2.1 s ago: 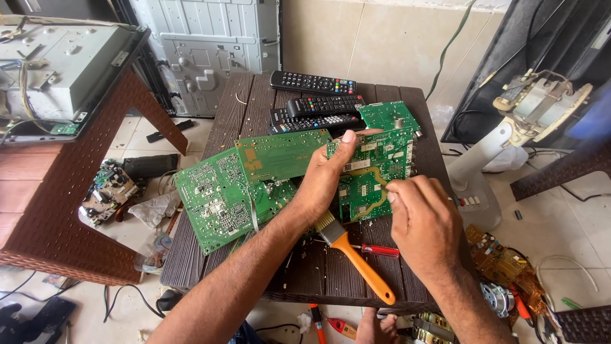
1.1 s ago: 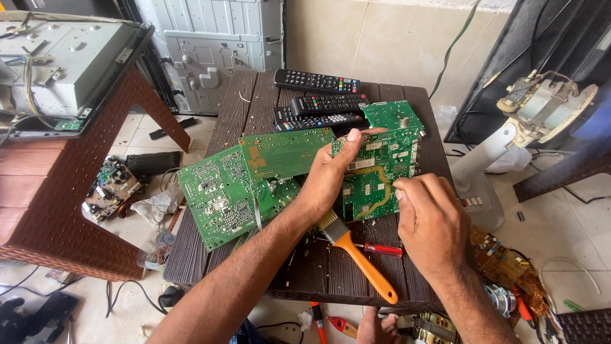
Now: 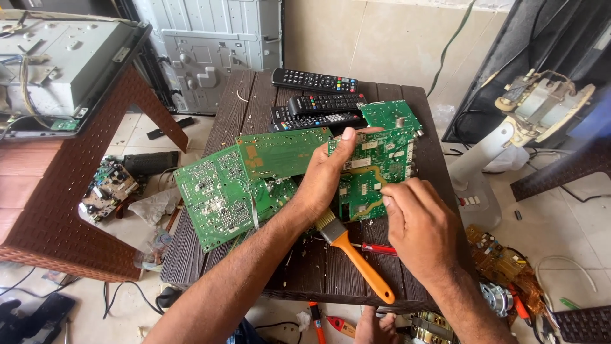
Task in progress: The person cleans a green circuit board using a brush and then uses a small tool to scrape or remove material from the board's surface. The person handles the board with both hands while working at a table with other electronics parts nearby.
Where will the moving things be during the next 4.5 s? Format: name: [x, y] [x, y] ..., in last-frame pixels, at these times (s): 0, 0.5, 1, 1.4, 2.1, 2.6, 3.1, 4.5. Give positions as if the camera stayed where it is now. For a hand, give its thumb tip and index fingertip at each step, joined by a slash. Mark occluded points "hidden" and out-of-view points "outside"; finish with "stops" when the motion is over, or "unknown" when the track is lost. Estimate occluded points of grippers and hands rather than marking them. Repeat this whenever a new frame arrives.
left hand: [354, 124]/[379, 141] [349, 128]/[383, 134] [346, 122]/[384, 131] [343, 127]/[365, 133] [339, 131]/[386, 133] [335, 129]/[365, 135] [334, 130]/[384, 137] [334, 127]/[386, 136]
right hand: [393, 195]/[386, 190] [414, 182]/[415, 180] [410, 184]/[407, 178] [376, 199]/[371, 192] [366, 189]/[364, 183] [371, 187]/[368, 185] [370, 186]/[365, 186] [366, 185]/[359, 189]

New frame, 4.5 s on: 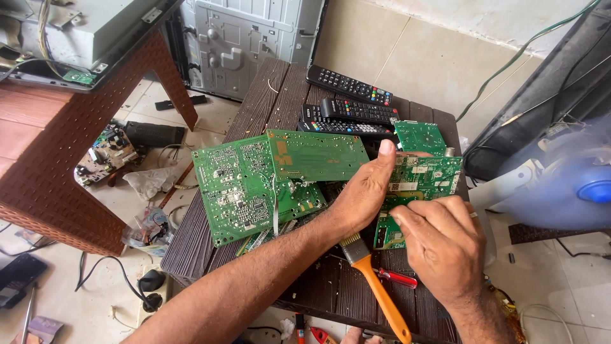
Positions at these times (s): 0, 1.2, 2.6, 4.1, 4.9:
green circuit board with yellow trace: [417, 191] [418, 190] [413, 182] stops
left hand: [389, 140]/[433, 160] [387, 142]/[431, 155] [376, 131]/[418, 132] [389, 159]/[414, 136] [396, 156]/[416, 128]
right hand: [402, 207]/[395, 210] [397, 211]/[400, 210] [424, 206]/[420, 203] [409, 210]/[405, 208] [405, 212]/[399, 208]

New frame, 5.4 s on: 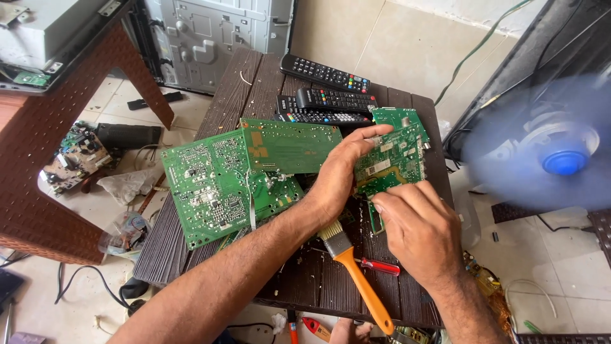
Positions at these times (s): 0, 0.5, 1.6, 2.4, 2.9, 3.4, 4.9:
left hand: [371, 144]/[393, 123] [371, 146]/[396, 134] [375, 145]/[397, 136] [376, 137]/[396, 124] [375, 145]/[400, 137] stops
right hand: [380, 200]/[376, 198] [387, 193]/[380, 198] [387, 190]/[375, 193] [381, 198]/[368, 198] stops

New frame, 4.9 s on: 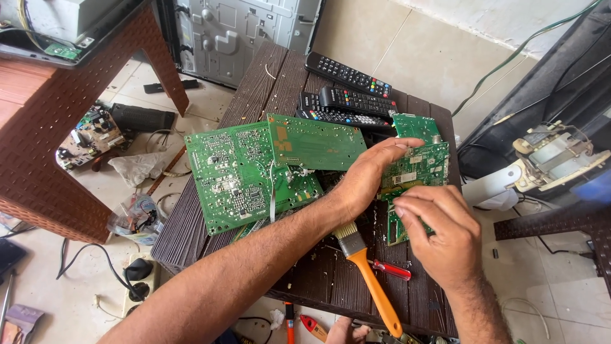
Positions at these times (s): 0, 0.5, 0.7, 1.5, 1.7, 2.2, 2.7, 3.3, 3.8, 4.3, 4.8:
green circuit board with yellow trace: [416, 180] [414, 179] [415, 181] [437, 179] [452, 208] [382, 175] [351, 212] [355, 196] [374, 208] [394, 194] [384, 198]
small flat metal scraper blade: hidden hidden hidden [443, 271] [448, 338] outside outside outside [416, 280] [417, 206] [392, 213]
left hand: [402, 149]/[426, 144] [400, 150]/[424, 145] [400, 150]/[425, 145] [429, 177]/[453, 147] [441, 216]/[474, 198] [355, 162]/[352, 115] [325, 192]/[328, 151] [314, 199]/[326, 146] [368, 170]/[383, 148] [407, 143]/[413, 150] [400, 143]/[404, 160]
right hand: [399, 202]/[398, 199] [396, 205]/[396, 201] [398, 207]/[399, 200] [452, 268]/[454, 275] [462, 338]/[460, 340] [435, 332]/[432, 312] outside/[408, 312] outside/[380, 309] [418, 262]/[417, 236] [420, 214]/[418, 205] [400, 220]/[399, 209]

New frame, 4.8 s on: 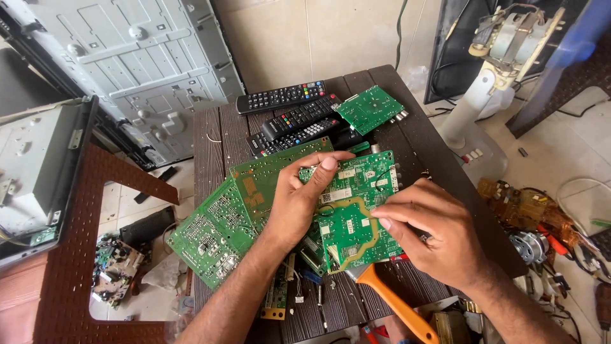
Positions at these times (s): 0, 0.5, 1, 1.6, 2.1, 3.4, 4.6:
small flat metal scraper blade: [371, 215] [371, 218] [374, 220] [375, 218] [373, 224] stops

